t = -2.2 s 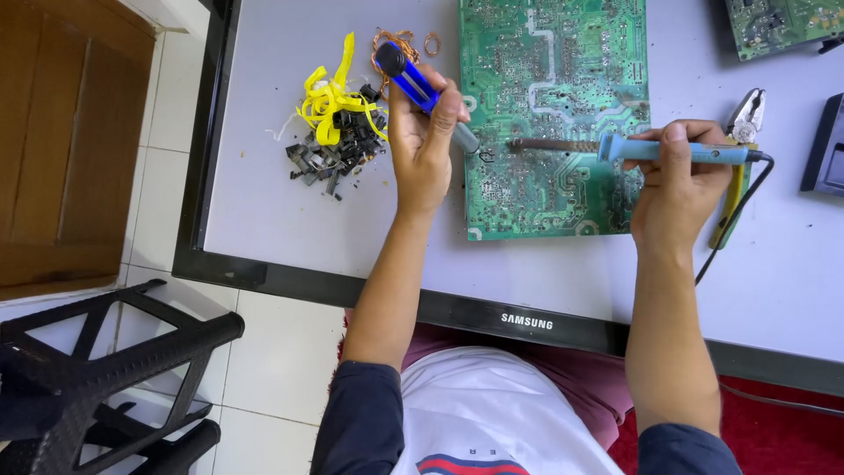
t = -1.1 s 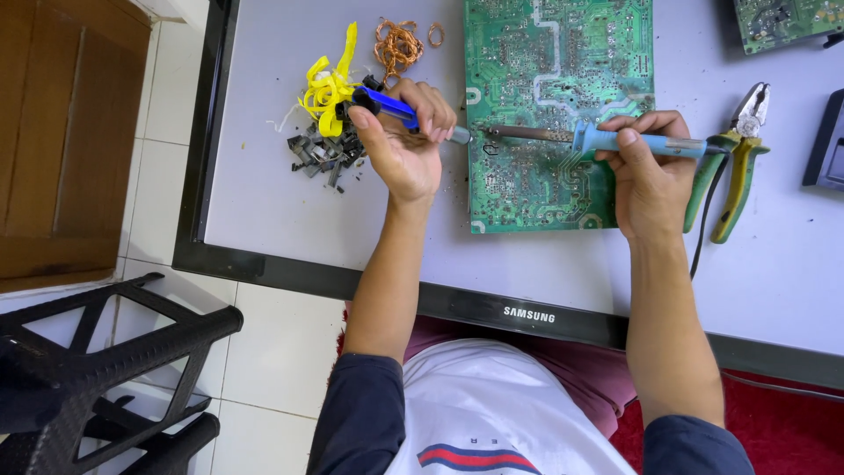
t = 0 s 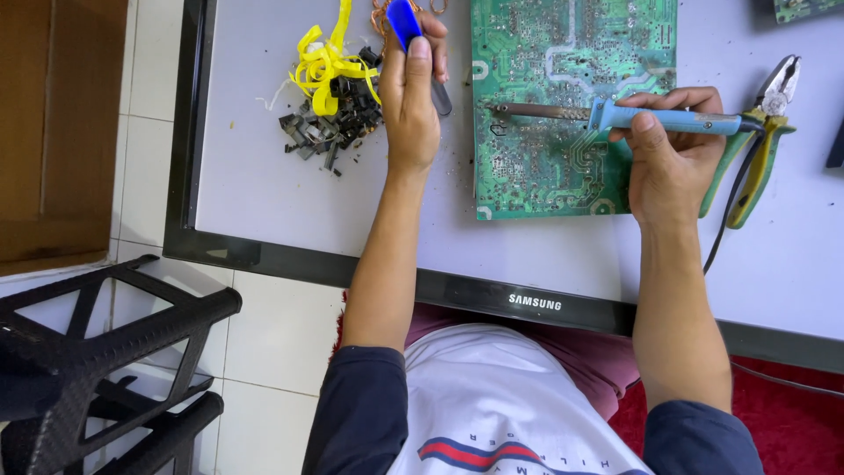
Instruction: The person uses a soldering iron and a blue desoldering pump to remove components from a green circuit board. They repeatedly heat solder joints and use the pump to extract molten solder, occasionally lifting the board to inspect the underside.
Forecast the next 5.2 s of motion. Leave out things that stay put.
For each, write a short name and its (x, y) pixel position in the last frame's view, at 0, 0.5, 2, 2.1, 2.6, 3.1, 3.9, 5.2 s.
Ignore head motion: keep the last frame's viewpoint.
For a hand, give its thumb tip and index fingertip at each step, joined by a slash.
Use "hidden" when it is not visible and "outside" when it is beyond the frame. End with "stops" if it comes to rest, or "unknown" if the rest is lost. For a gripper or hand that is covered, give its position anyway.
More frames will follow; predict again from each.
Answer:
light blue soldering iron: (617, 116) (617, 117) (612, 114) (609, 117) (611, 98) (615, 96) (669, 82) (655, 98)
blue desoldering pump: (419, 55) (424, 55) (415, 60) (415, 61) (415, 61) (416, 61) (420, 86) (422, 77)
large green circuit board: (575, 90) (575, 90) (575, 90) (575, 90) (575, 90) (575, 90) (575, 90) (552, 73)
left hand: (419, 45)/(444, 38) (424, 44)/(451, 48) (410, 48)/(435, 49) (411, 47)/(436, 49) (412, 48)/(439, 50) (413, 48)/(438, 50) (439, 44)/(435, 48) (445, 64)/(445, 32)
right hand: (642, 113)/(665, 106) (643, 114)/(671, 109) (638, 111)/(656, 105) (633, 114)/(653, 109) (650, 101)/(654, 96) (646, 101)/(653, 95) (722, 81)/(723, 83) (702, 88)/(705, 101)

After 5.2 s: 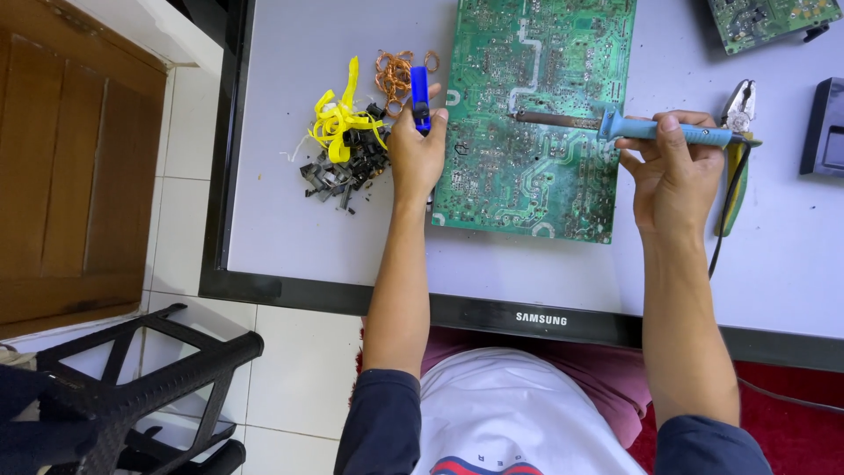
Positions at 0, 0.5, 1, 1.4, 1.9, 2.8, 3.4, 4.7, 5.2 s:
light blue soldering iron: (625, 127) (658, 135) (654, 148) (662, 151) (660, 149) (661, 152) (660, 154) (675, 157) (665, 148)
blue desoldering pump: (422, 125) (422, 122) (403, 125) (411, 139) (410, 127) (387, 115) (507, 101) (541, 125) (485, 127)
left hand: (441, 113)/(439, 87) (443, 108)/(445, 94) (424, 105)/(428, 97) (388, 130)/(432, 107) (408, 106)/(420, 97) (402, 101)/(379, 92) (534, 98)/(527, 85) (566, 133)/(563, 116) (478, 131)/(507, 145)
right hand: (663, 115)/(669, 126) (712, 113)/(718, 125) (706, 132)/(709, 140) (718, 134)/(720, 143) (713, 134)/(718, 144) (702, 141)/(726, 143) (701, 146)/(724, 143) (729, 135)/(738, 144) (720, 134)/(727, 140)

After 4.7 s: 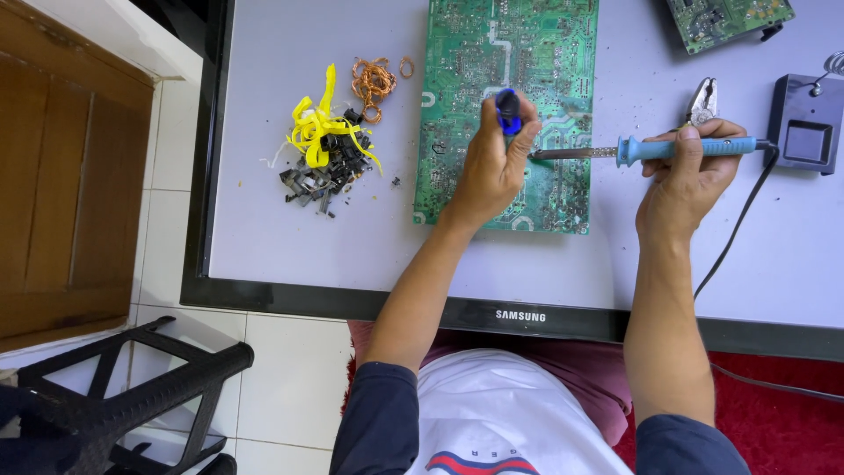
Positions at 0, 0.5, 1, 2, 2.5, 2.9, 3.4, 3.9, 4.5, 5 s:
light blue soldering iron: (642, 150) (632, 141) (628, 145) (626, 146) (643, 152) (643, 153) (609, 144) (608, 145) (607, 144) (618, 145)
blue desoldering pump: (509, 121) (450, 122) (467, 122) (461, 105) (493, 110) (502, 101) (453, 102) (468, 120) (478, 103) (462, 88)
left hand: (533, 127)/(530, 112) (440, 124)/(474, 140) (470, 118)/(485, 143) (453, 97)/(479, 93) (494, 99)/(515, 100) (527, 104)/(526, 95) (476, 103)/(480, 113) (469, 119)/(478, 150) (489, 109)/(505, 107) (468, 83)/(492, 82)
right hand: (690, 127)/(700, 136) (682, 126)/(689, 132) (675, 129)/(683, 135) (667, 135)/(686, 137) (692, 134)/(713, 138) (690, 134)/(708, 139) (651, 133)/(662, 134) (652, 133)/(662, 133) (651, 133)/(662, 134) (669, 131)/(674, 136)

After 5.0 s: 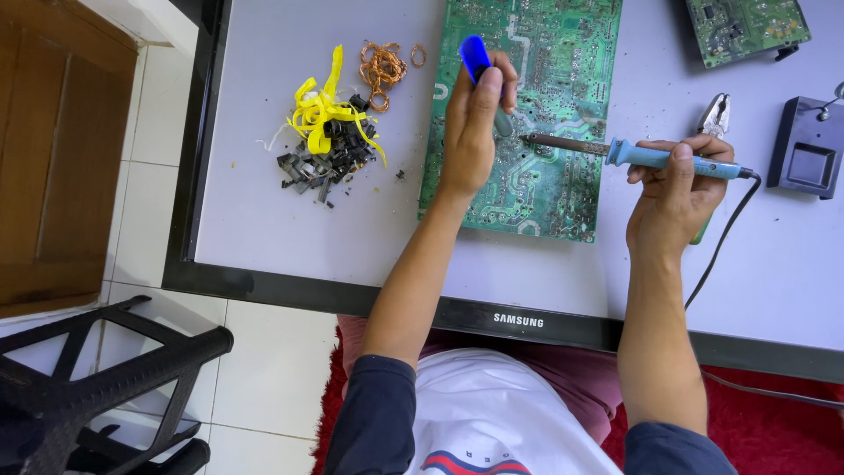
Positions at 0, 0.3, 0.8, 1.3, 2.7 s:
blue desoldering pump: (485, 83) (502, 86) (530, 81) (466, 82) (479, 84)
left hand: (493, 78)/(516, 79) (510, 79)/(531, 79) (551, 91)/(551, 89) (501, 81)/(496, 79) (487, 94)/(505, 89)
right hand: (685, 144)/(689, 150) (684, 146)/(687, 151) (687, 145)/(690, 150) (684, 143)/(685, 149) (660, 160)/(683, 143)

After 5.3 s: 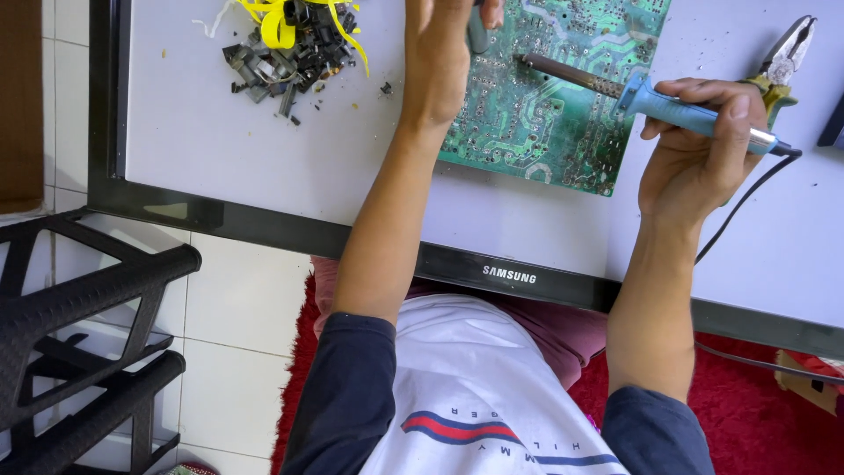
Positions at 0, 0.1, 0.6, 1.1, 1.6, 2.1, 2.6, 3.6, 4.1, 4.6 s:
light blue soldering iron: (653, 103) (652, 102) (649, 103) (650, 101) (650, 101) (651, 99) (670, 101) (667, 122) stops
blue desoldering pump: hidden (472, 15) (467, 5) outside outside outside outside (461, 5) outside (467, 21)
right hand: (738, 101)/(692, 102) (738, 101)/(691, 102) (704, 99)/(697, 94) (706, 96)/(708, 94) (713, 93)/(710, 91) (716, 88)/(713, 91) (740, 93)/(735, 95) (798, 97)/(740, 89) (789, 93)/(734, 88) (779, 91)/(731, 88)

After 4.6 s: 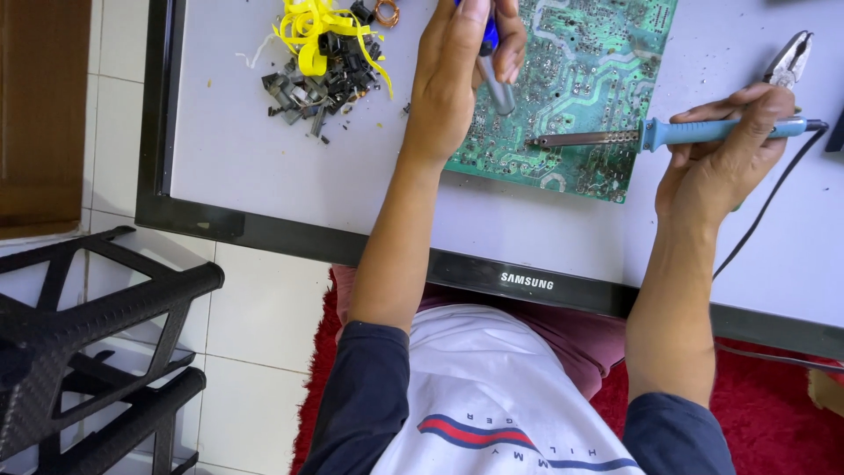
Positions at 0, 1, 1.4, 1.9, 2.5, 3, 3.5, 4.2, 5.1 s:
light blue soldering iron: (669, 133) (689, 137) (691, 135) (668, 137) (670, 155) (673, 149) (693, 148) (725, 113) (767, 62)
blue desoldering pump: (488, 50) (540, 80) (537, 71) (488, 85) (502, 65) (482, 66) (526, 93) (519, 64) (438, 81)
left hand: (481, 4)/(511, 27) (560, 111)/(575, 100) (566, 100)/(568, 95) (474, 113)/(511, 117) (507, 66)/(526, 91) (491, 60)/(518, 74) (537, 88)/(560, 108) (556, 97)/(560, 82) (450, 98)/(434, 82)
right hand: (778, 103)/(734, 102) (813, 107)/(762, 101) (816, 107)/(765, 101) (779, 102)/(737, 103) (730, 138)/(747, 110) (733, 122)/(739, 107) (810, 107)/(765, 106) outside/(786, 97) (708, 91)/(704, 98)

